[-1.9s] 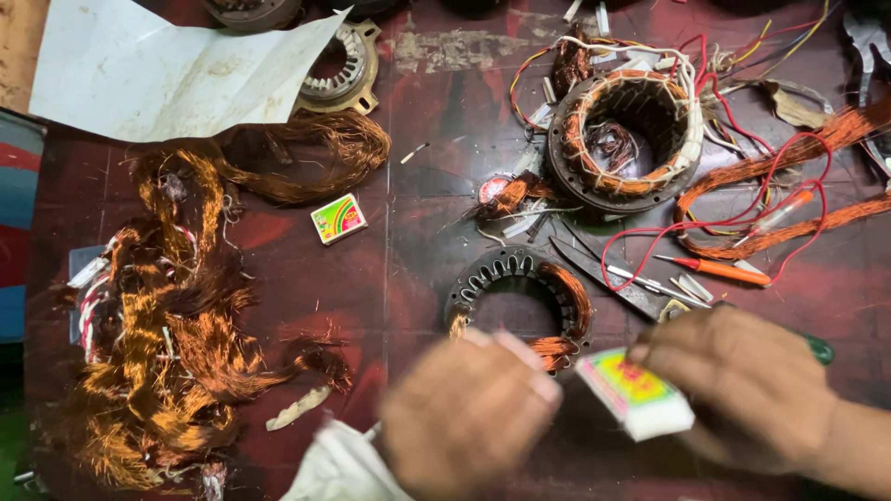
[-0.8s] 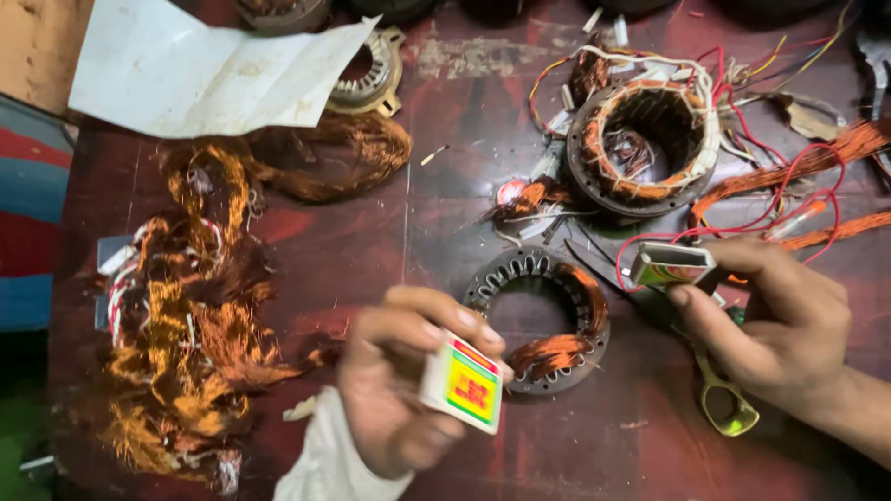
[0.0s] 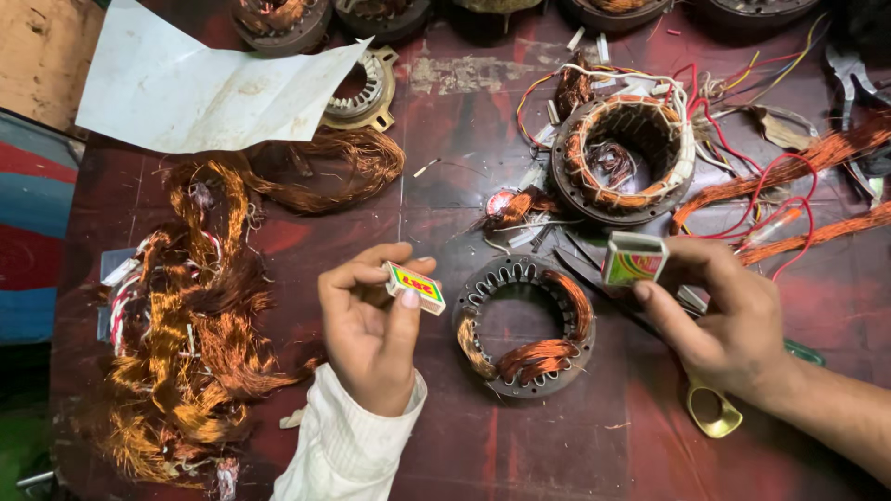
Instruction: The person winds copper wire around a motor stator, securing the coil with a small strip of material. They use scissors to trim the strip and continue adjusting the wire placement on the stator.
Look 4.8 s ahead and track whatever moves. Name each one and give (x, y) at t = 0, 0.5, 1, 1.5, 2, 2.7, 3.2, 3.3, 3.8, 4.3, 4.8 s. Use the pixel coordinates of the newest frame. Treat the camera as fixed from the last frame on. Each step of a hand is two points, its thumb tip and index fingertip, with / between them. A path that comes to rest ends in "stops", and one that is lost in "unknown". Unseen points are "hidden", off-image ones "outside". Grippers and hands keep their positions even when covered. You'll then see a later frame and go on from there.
green and yellow matchbox: (415, 288) (436, 286) (445, 281) stops
open-ended green and pink matchbox: (633, 260) (613, 255) (583, 266) (584, 277) stops
left hand: (410, 296)/(380, 273) (452, 286)/(437, 266) (447, 288)/(438, 253) (553, 426)/(552, 401) (554, 405)/(549, 378) (541, 393)/(545, 369) (553, 394)/(556, 370) (555, 392)/(556, 373) stops
right hand: (642, 288)/(656, 248) (631, 287)/(643, 222) (627, 296)/(629, 254) (640, 384)/(631, 357) (600, 363)/(596, 342) (610, 368)/(604, 347) (618, 379)/(607, 361) (621, 381)/(608, 363) (581, 379)/(573, 360) (580, 360)/(588, 351) (601, 361)/(607, 349)

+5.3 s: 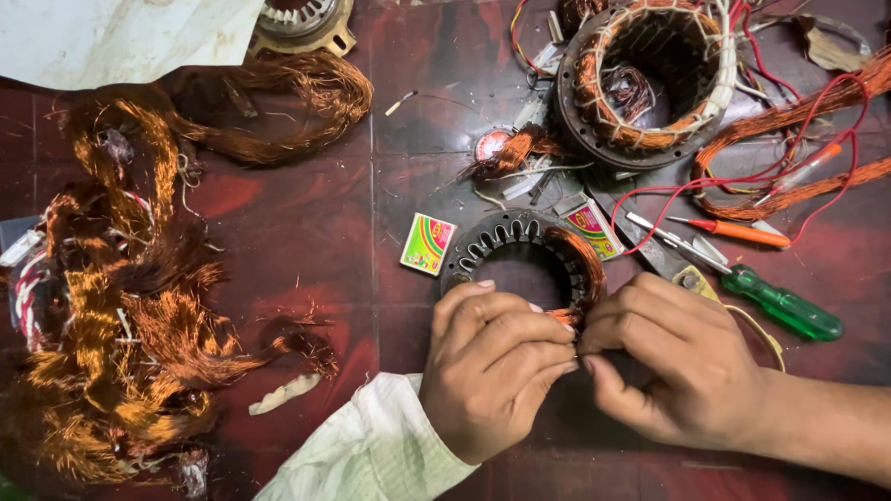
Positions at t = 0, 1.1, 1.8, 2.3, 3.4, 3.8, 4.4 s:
left hand: (566, 361)/(563, 354) (567, 362)/(571, 351) (568, 357)/(572, 345) (565, 358)/(571, 339) (579, 375)/(585, 367) (589, 406)/(576, 413) (587, 423)/(576, 420)
right hand: (588, 355)/(592, 339) (613, 340)/(610, 323) (586, 343)/(604, 321) (587, 351)/(602, 322) (669, 296)/(690, 279) (684, 256)/(703, 243) (638, 269)/(638, 237)

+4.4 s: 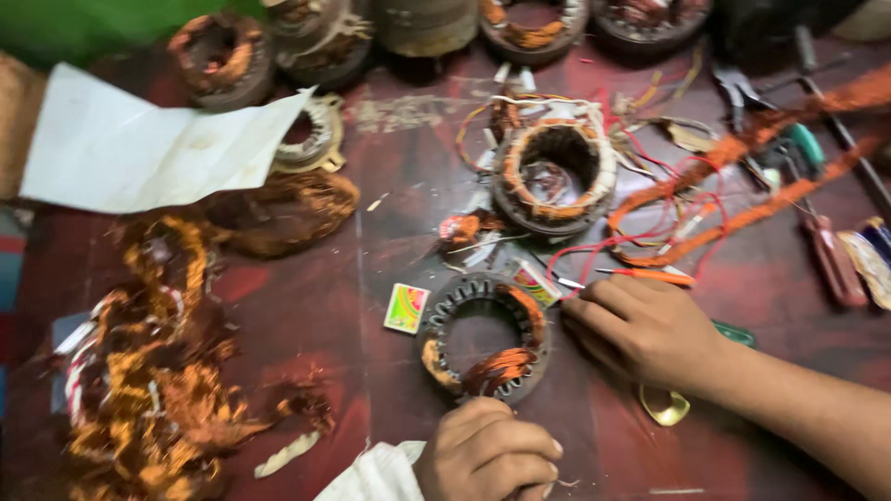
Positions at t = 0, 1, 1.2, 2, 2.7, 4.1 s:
left hand: (552, 472)/(539, 468) (540, 448)/(554, 439) (550, 458)/(555, 455) (537, 458)/(548, 464) (548, 445)/(558, 440) (466, 382)/(448, 369)
right hand: (576, 334)/(567, 308) (571, 329)/(565, 305) (571, 329)/(565, 304) (648, 132)/(651, 128) (622, 102)/(619, 92) (551, 351)/(538, 318)

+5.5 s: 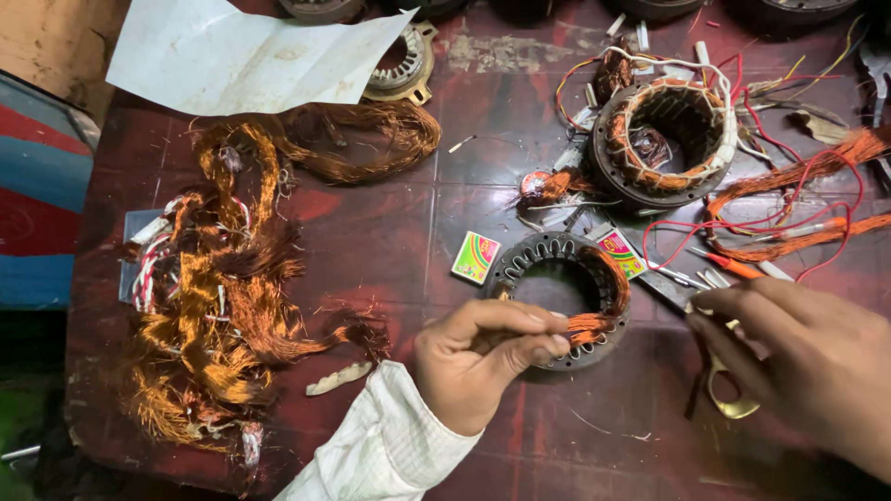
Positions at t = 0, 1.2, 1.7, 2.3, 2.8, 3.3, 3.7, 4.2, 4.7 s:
brass-handled scissors: (700, 315) (700, 315) (707, 319) (780, 481) outside (721, 479) (769, 421) (752, 369) (738, 349)
left hand: (542, 345)/(535, 325) (605, 437)/(615, 413) (605, 402)/(628, 369) (609, 414)/(593, 385) (608, 420)/(617, 395) (617, 422)/(616, 401) outside (612, 450)/(605, 412) (597, 434)/(598, 401)
right hand: (698, 332)/(695, 303) (683, 360)/(687, 326) (729, 396)/(732, 338) outside/(812, 472) outside/(685, 499) outside/(734, 473) (746, 464)/(796, 414) (779, 445)/(783, 369) (664, 423)/(622, 366)

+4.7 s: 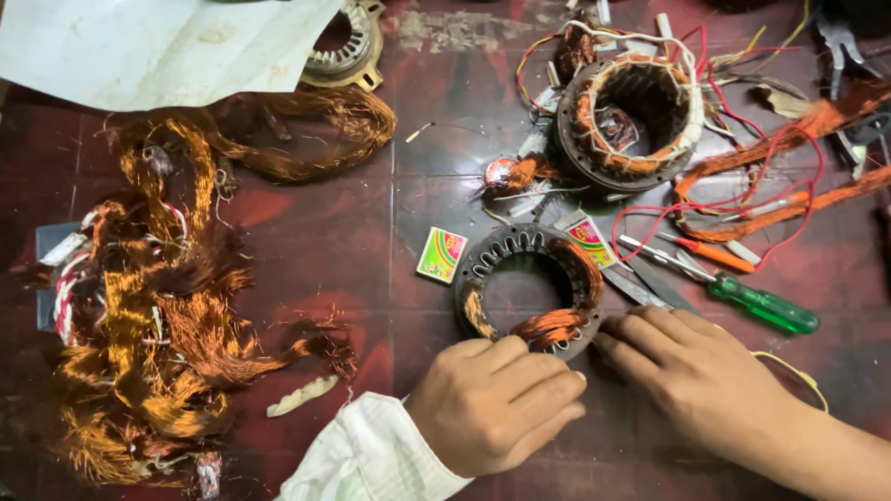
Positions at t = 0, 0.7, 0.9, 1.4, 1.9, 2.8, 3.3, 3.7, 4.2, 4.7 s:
left hand: (574, 415)/(574, 383) (559, 383)/(567, 361) (572, 378)/(567, 354) (576, 374)/(566, 356) (575, 371)/(568, 356) (575, 376)/(571, 345) (579, 381)/(574, 347) (564, 381)/(567, 355) (559, 384)/(566, 352) (556, 380)/(560, 355)
right hand: (639, 389)/(596, 336) (641, 380)/(624, 362) (645, 365)/(634, 347) (652, 367)/(641, 356) (646, 375)/(633, 365) (591, 381)/(602, 356) (609, 386)/(619, 351) (606, 382)/(610, 338) (600, 381)/(609, 355) (599, 381)/(615, 357)

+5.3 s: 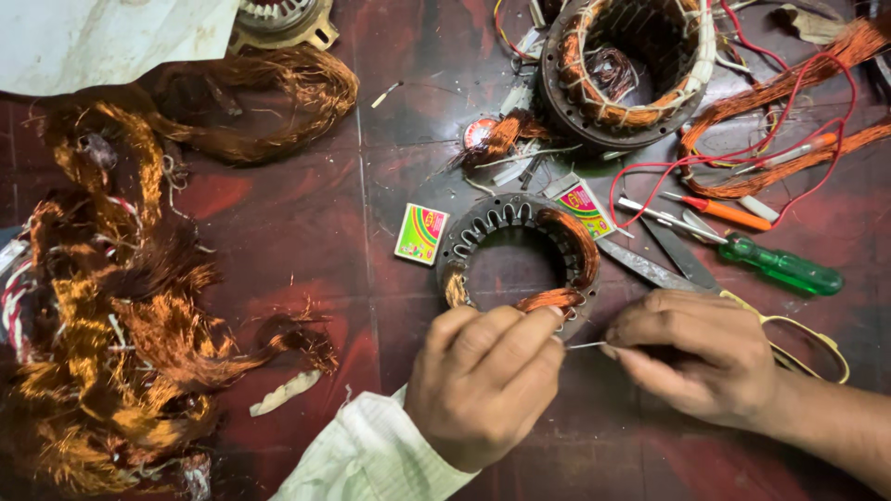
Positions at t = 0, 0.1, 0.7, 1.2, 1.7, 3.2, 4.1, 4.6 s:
brass-handled scissors: (724, 296) (724, 296) (724, 296) (724, 296) (724, 296) (648, 279) (655, 305) (660, 322)
thin copper lead wire: (585, 345) (582, 340) (588, 341) (586, 329) (577, 333) (577, 364) stops
left hand: (550, 359)/(554, 339) (541, 357)/(544, 336) (562, 354)/(559, 332) (556, 354)/(560, 337) (555, 352)/(559, 335) (550, 370)/(531, 259) (551, 362)/(528, 280) (537, 361)/(523, 287)
right hand: (617, 351)/(621, 335) (616, 345)/(622, 325) (619, 347)/(626, 327) (604, 340)/(617, 311) (590, 341)/(604, 315) (660, 309)/(660, 257) (785, 262)/(790, 220) (607, 332)/(586, 275)

